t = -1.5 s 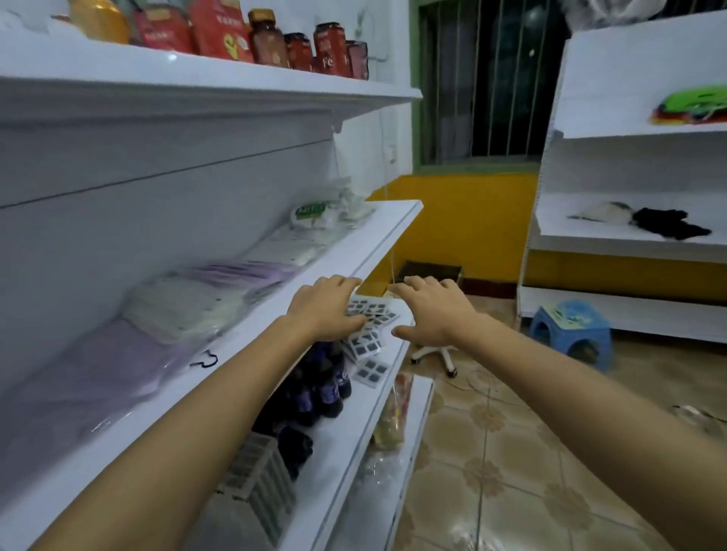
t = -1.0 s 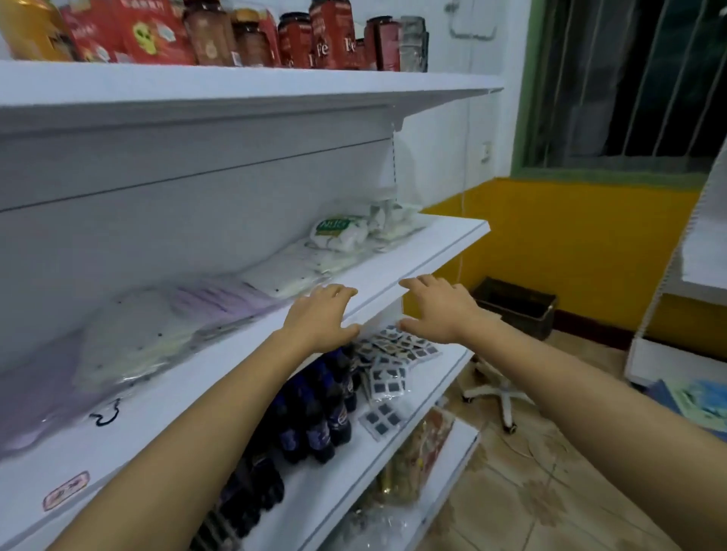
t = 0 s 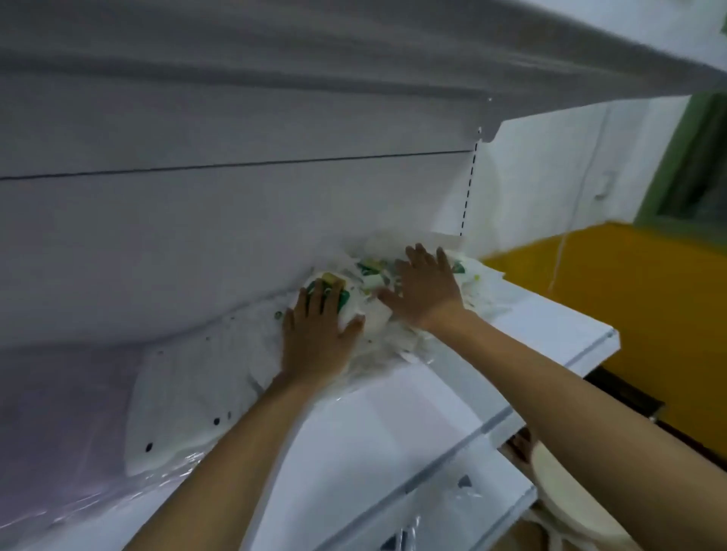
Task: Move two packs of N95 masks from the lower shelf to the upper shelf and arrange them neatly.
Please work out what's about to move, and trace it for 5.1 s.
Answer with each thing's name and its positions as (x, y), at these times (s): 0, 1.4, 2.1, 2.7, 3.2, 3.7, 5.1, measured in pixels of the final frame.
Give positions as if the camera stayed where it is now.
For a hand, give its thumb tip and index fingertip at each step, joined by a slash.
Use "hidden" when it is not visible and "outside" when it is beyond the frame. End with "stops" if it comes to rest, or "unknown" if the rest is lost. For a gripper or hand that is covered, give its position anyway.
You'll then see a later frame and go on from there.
N95 mask pack: (332, 301) (289, 301) (261, 404) hidden hidden hidden hidden
N95 mask pack: (383, 281) (360, 297) (356, 327) outside hidden hidden hidden
left hand: (362, 318)/(336, 282) (270, 286)/(271, 282) (244, 395)/(255, 361) unknown
right hand: (375, 285)/(394, 254) (362, 348)/(331, 307) (348, 233)/(341, 254) unknown

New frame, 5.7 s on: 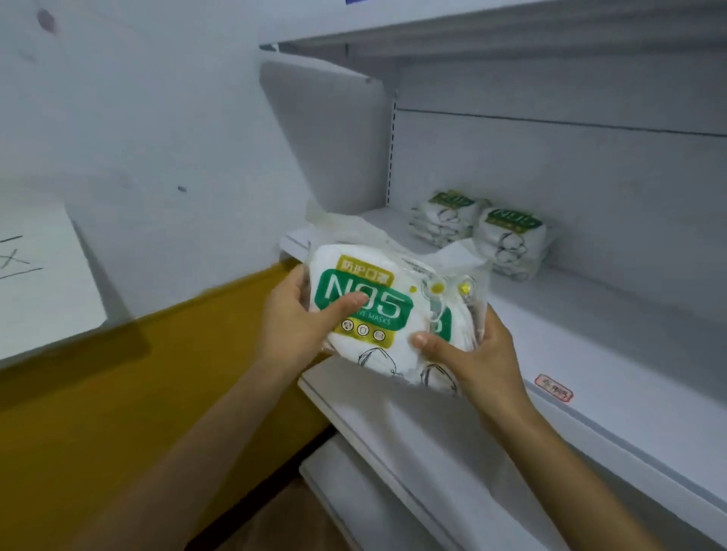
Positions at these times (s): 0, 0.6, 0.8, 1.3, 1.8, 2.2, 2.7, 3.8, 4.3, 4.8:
N95 mask pack: (360, 310) (401, 191) (430, 155) (431, 173) (440, 186) (437, 174) (431, 174) hidden hidden hidden
N95 mask pack: (448, 326) (525, 164) (512, 202) (491, 194) (501, 208) (500, 201) (491, 193) hidden hidden hidden
left hand: (362, 299)/(343, 278) (385, 189)/(395, 189) (421, 152)/(427, 161) (463, 190)/(480, 182) (473, 201)/(483, 194) (471, 182)/(482, 178) (652, 255)/(675, 219) unknown
right hand: (413, 337)/(439, 297) (552, 157)/(558, 169) (521, 208)/(586, 201) (492, 201)/(523, 198) (497, 209)/(514, 201) (494, 193)/(515, 188) (671, 276)/outside unknown

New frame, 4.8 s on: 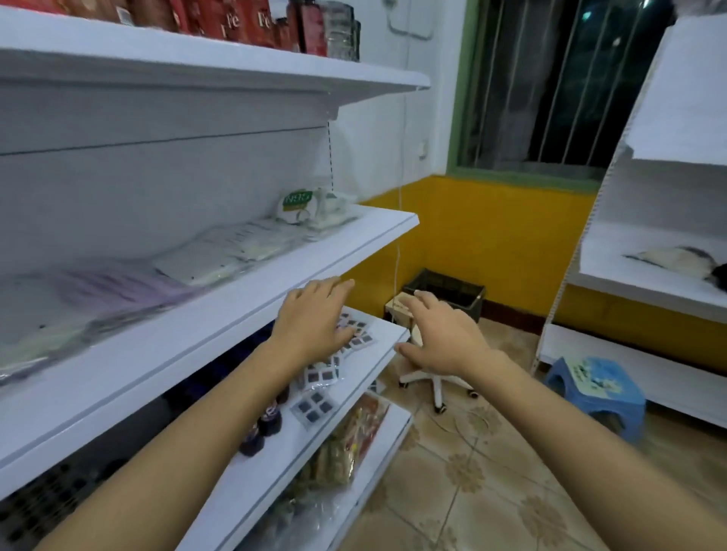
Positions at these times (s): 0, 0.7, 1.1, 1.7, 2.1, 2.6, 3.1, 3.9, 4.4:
N95 mask pack: (296, 206) (296, 206) (294, 208) (278, 206) (281, 204) (279, 213) (313, 203) (245, 510) hidden
N95 mask pack: (329, 207) (329, 207) (329, 207) (329, 207) (321, 198) (320, 181) (342, 205) outside outside
left hand: (357, 319)/(353, 269) (326, 219)/(316, 194) (329, 209)/(315, 188) (297, 191)/(287, 184) (309, 185)/(294, 180) (318, 193)/(294, 186) (326, 207)/(291, 209) outside unknown
right hand: (391, 339)/(397, 287) (355, 226)/(356, 200) (348, 201)/(355, 189) (324, 184)/(328, 183) (322, 188)/(324, 186) (321, 169)/(295, 179) (357, 198)/(340, 204) (378, 507)/(341, 528) outside

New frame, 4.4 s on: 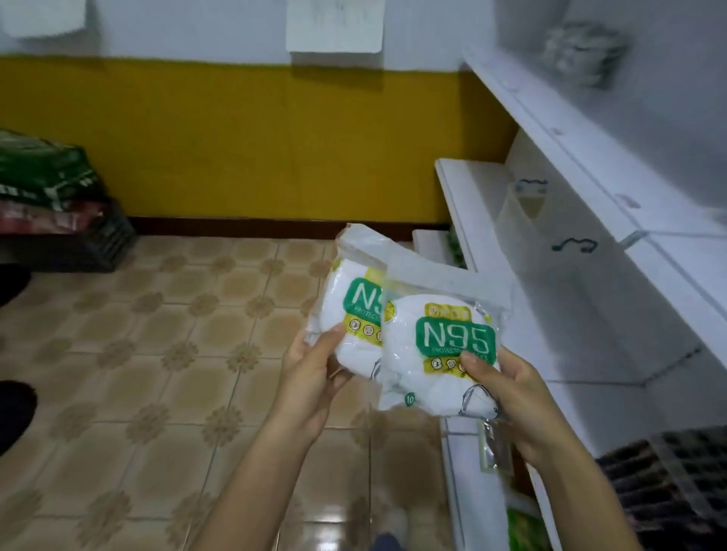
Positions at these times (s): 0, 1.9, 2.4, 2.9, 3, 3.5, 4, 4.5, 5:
N95 mask pack: (357, 312) (418, 49) (503, 38) (571, 24) stops
N95 mask pack: (445, 344) (448, 51) (518, 33) (555, 19) (560, 2) (596, 22) (588, 25) (583, 16) (583, 23)
left hand: (346, 330)/(346, 315) (430, 43)/(431, 54) (497, 31)/(503, 40) (562, 5)/(564, 1) (560, 13)/outside (571, 18)/(591, 21) (574, 13)/(593, 23) (579, 11)/(593, 12) (575, 14)/(594, 16)
right hand: (459, 357)/(453, 343) (449, 37)/(448, 49) (519, 33)/(520, 37) (564, 10)/(583, 26) outside/(586, 8) (604, 19)/(637, 21) (588, 23)/(607, 21) (586, 11)/(610, 3) (582, 23)/(603, 17)

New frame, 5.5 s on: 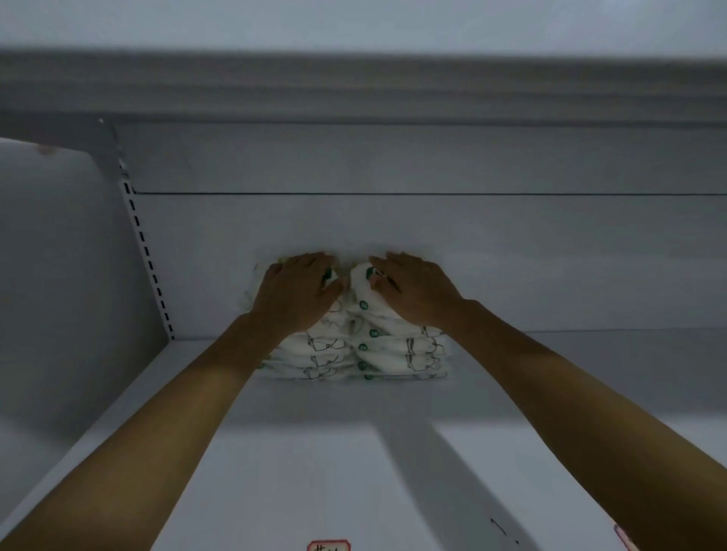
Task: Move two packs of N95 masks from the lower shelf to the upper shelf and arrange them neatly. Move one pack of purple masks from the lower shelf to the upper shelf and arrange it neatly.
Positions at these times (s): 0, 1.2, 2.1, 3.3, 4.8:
left hand: (343, 278)/(331, 257) outside outside outside outside
right hand: (374, 276)/(372, 254) outside outside outside outside

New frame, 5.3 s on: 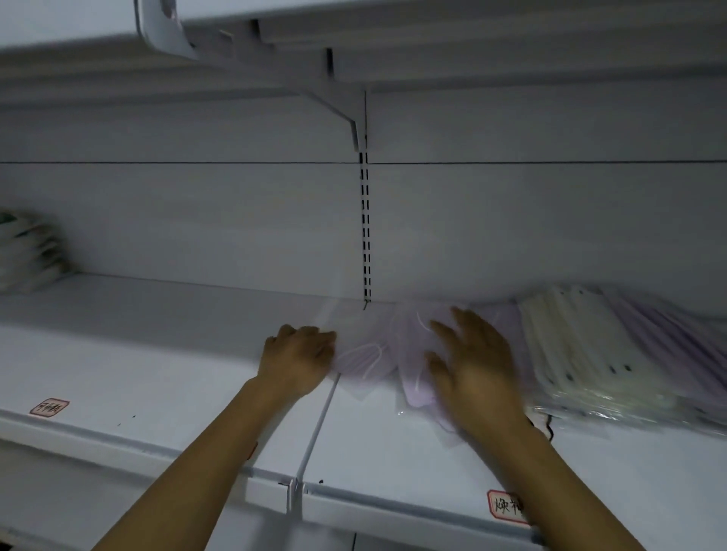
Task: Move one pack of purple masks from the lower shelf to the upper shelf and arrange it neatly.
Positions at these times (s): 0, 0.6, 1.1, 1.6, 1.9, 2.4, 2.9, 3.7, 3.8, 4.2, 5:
pack of purple masks: (415, 352) (452, 345) (396, 330) (409, 348) (376, 323) (402, 343) (404, 358) (399, 356) (400, 355) (403, 360) (409, 284)
left hand: (327, 367)/(326, 369) (339, 338)/(346, 351) (381, 298)/(410, 326) (395, 342)/(390, 307) (350, 313)/(354, 296) (399, 344)/(390, 307) (413, 355)/(392, 298) (398, 340)/(378, 296) (398, 345)/(378, 297) (390, 336)/(385, 298) (414, 314)/(385, 274)
right hand: (432, 357)/(434, 334) (433, 364)/(439, 363) (415, 332)/(428, 351) (433, 345)/(455, 356) (412, 332)/(416, 329) (424, 330)/(444, 310) (418, 335)/(442, 317) (430, 337)/(439, 321) (431, 331)/(454, 324) (406, 348)/(416, 349) (404, 299)/(428, 277)

